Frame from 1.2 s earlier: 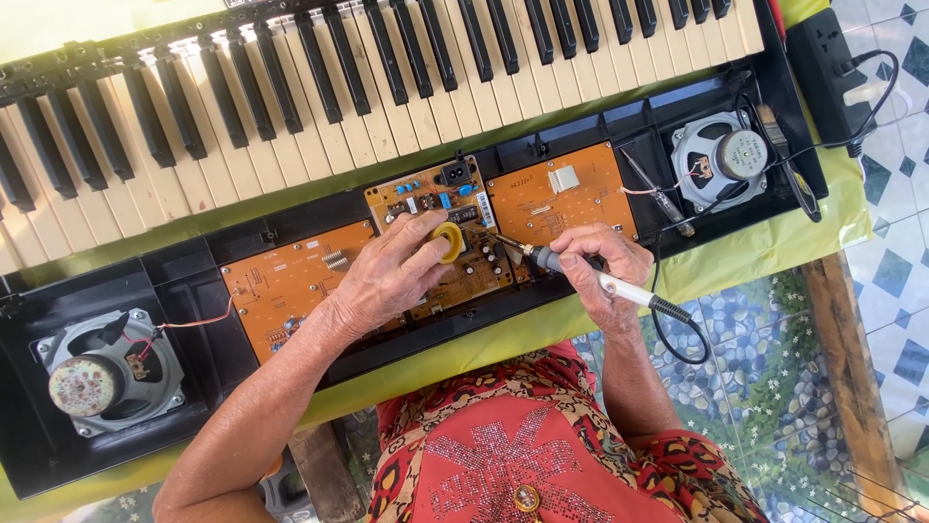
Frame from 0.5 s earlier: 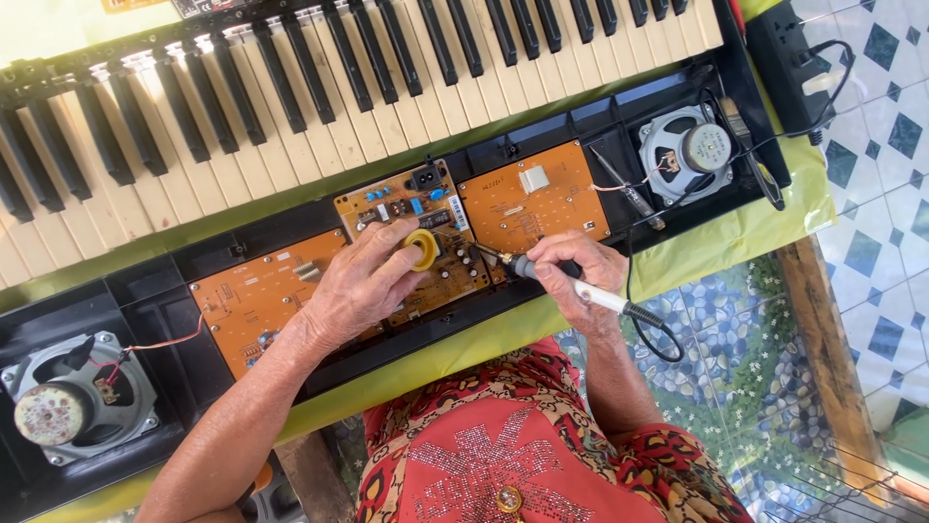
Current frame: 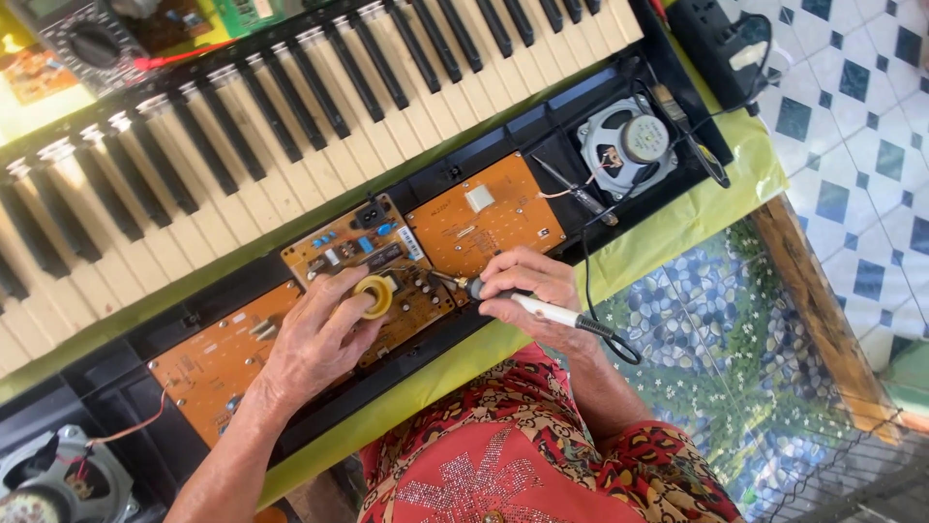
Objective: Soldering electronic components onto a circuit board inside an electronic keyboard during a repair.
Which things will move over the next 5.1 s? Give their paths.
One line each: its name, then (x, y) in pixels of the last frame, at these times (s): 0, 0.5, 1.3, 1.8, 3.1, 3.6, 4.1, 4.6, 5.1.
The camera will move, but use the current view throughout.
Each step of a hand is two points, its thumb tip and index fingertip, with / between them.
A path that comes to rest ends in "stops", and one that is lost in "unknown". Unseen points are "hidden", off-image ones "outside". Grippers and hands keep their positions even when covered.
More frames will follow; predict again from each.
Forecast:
white and grey soldering iron: (523, 301) (517, 294) (522, 299) (516, 310) (507, 308) (512, 311) (504, 308) (516, 312) (484, 332)
yellow solder wire spool: (373, 296) (371, 292) (370, 298) (364, 310) (368, 311) (366, 319) (368, 319) (353, 338) (343, 361)
left hand: (378, 309)/(371, 303) (377, 308)/(372, 281) (380, 307)/(373, 297) (373, 317)/(367, 311) (374, 317)/(367, 309) (373, 325)/(363, 314) (375, 322)/(368, 309) (357, 339)/(356, 330) (356, 366)/(343, 358)
right hand: (478, 298)/(483, 295) (488, 300)/(486, 278) (495, 300)/(498, 278) (481, 306)/(488, 288) (477, 302)/(483, 289) (477, 304)/(483, 291) (474, 305)/(479, 291) (488, 310)/(495, 294) (455, 332)/(460, 314)

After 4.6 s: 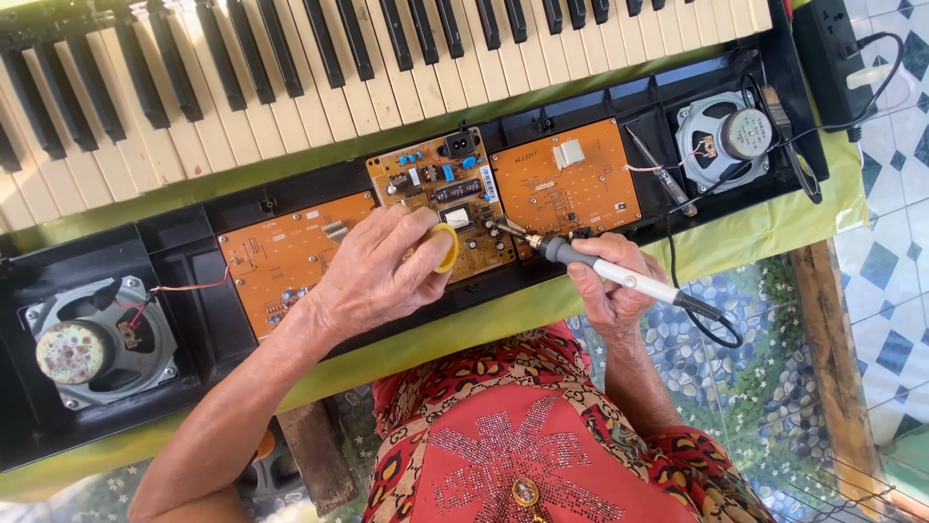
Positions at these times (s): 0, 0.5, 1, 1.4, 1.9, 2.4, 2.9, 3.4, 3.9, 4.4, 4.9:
white and grey soldering iron: (598, 266) (560, 280) (542, 280) stops
yellow solder wire spool: (440, 248) (416, 275) (412, 289) (413, 289) (409, 289) (407, 292) (410, 296) (412, 294) (410, 285) (408, 285) (403, 283)
left hand: (441, 252)/(447, 240) (424, 284)/(420, 270) (427, 297)/(413, 283) (427, 295)/(416, 284) (424, 295)/(409, 284) (422, 295)/(408, 284) (426, 298)/(408, 291) (427, 296)/(410, 288) (423, 287)/(409, 278) (421, 288)/(406, 279) (416, 285)/(402, 278)
right hand: (571, 258)/(579, 245) (531, 272)/(537, 258) (503, 275)/(515, 261) (506, 278)/(516, 263) (515, 271)/(519, 259) (509, 273)/(517, 260) (514, 273)/(518, 260) (513, 273)/(517, 260) (512, 279)/(517, 269) (499, 289)/(504, 269) (507, 276)/(510, 264)

